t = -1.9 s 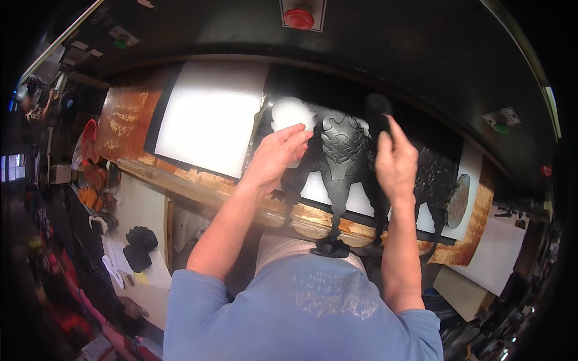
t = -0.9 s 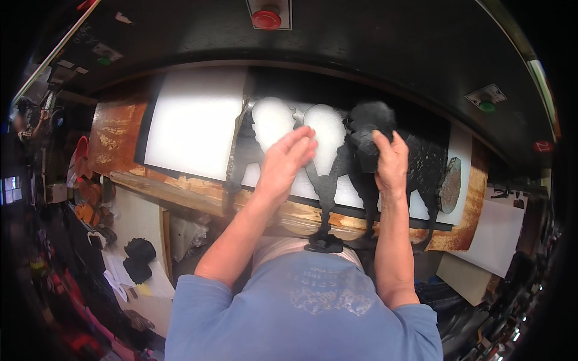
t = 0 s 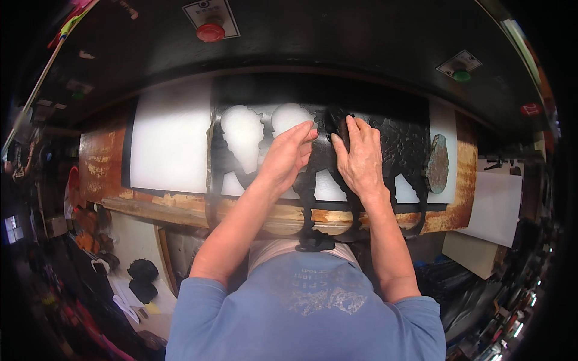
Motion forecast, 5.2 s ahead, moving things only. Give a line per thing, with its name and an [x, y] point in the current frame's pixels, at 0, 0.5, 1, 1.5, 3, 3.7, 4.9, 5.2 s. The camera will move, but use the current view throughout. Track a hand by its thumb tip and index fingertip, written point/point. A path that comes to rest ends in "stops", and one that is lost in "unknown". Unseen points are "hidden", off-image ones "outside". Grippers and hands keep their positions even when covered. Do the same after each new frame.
stack of black rubber sole pieces: [338, 126] [339, 128] [339, 130] [370, 117] [400, 142] [447, 142] [431, 140] [447, 152]
left hand: [306, 123]/[313, 125] [311, 119]/[322, 118] [308, 121]/[317, 117] [313, 131]/[311, 120] [367, 131]/[371, 135] [401, 135]/[398, 137] [409, 137]/[396, 131] [407, 140]/[398, 130]
right hand: [335, 141]/[351, 118] [334, 139]/[348, 118] [332, 146]/[351, 122] [365, 139]/[364, 132] [392, 140]/[403, 128] [444, 150]/[442, 146] [427, 151]/[431, 146] [445, 157]/[442, 152]

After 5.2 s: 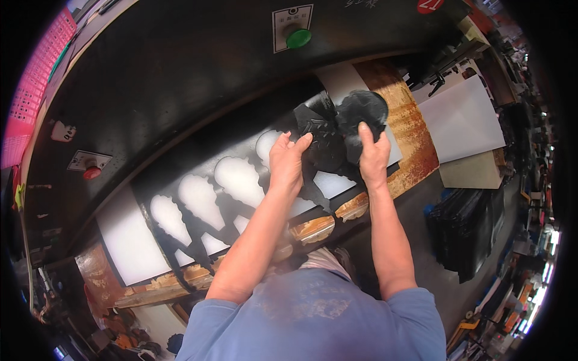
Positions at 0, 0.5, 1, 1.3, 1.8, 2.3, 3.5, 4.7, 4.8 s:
stack of black rubber sole pieces: [362, 116] [347, 130] [341, 143] [313, 165] [303, 187] [300, 172] [256, 192] [223, 209] [214, 215]
black rubber sole piece: [321, 140] [321, 157] [262, 175] [235, 182] [257, 172] [263, 185] hidden hidden hidden
left hand: [308, 134]/[299, 127] [319, 148]/[277, 128] [250, 169]/[246, 162] [221, 174]/[215, 152] [233, 175]/[239, 165] [240, 205]/[241, 192] [252, 202]/[245, 171] [198, 225]/[203, 204] [191, 231]/[196, 210]
right hand: [361, 123]/[358, 118] [346, 139]/[338, 135] [344, 147]/[332, 140] [320, 167]/[305, 160] [298, 186]/[285, 181] [301, 180]/[289, 174] [268, 200]/[257, 171] [241, 199]/[241, 192] [231, 206]/[230, 202]

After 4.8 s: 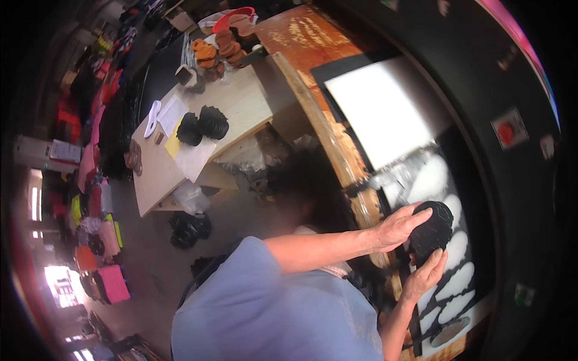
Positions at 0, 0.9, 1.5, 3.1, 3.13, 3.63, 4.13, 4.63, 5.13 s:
stack of black rubber sole pieces: [431, 230] [216, 118] [212, 122] stops
black rubber sheet with cutouts: [443, 235] [443, 235] [443, 235] [433, 236] [431, 237] [426, 230] [421, 229] [421, 226] [425, 234]
sole-shaped metal cutting die: [450, 331] hidden hidden [456, 320] [455, 320] [452, 320] [447, 321] [467, 303] [436, 158]
left hand: [429, 212]/[439, 214] [210, 126]/[210, 125] [206, 136]/[206, 140] [417, 263]/[424, 259] [416, 263]/[424, 259] [421, 255]/[431, 252] [419, 263]/[416, 257] [395, 275]/[394, 269] [396, 145]/[408, 136]
right hand: [440, 250]/[434, 242] [312, 145]/[317, 142] [303, 147]/[308, 142] [451, 313]/[457, 327] [450, 313]/[457, 326] [440, 315]/[458, 320] [432, 322]/[455, 319] [450, 309]/[469, 303] [415, 167]/[442, 157]

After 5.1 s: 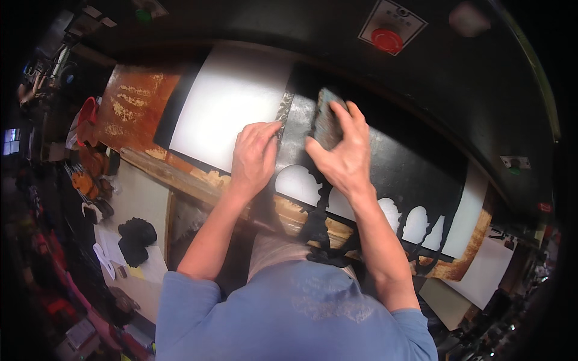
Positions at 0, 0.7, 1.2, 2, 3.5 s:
sole-shaped metal cutting die: [328, 120] [311, 127] [310, 137] hidden [366, 131]
left hand: [277, 141]/[281, 124] [279, 142]/[282, 122] [285, 189]/[287, 189] [308, 206]/[305, 205] [280, 146]/[283, 122]
right hand: [314, 146]/[336, 108] [296, 155]/[322, 122] [339, 169]/[365, 143] [415, 224]/[410, 227] [365, 162]/[374, 130]

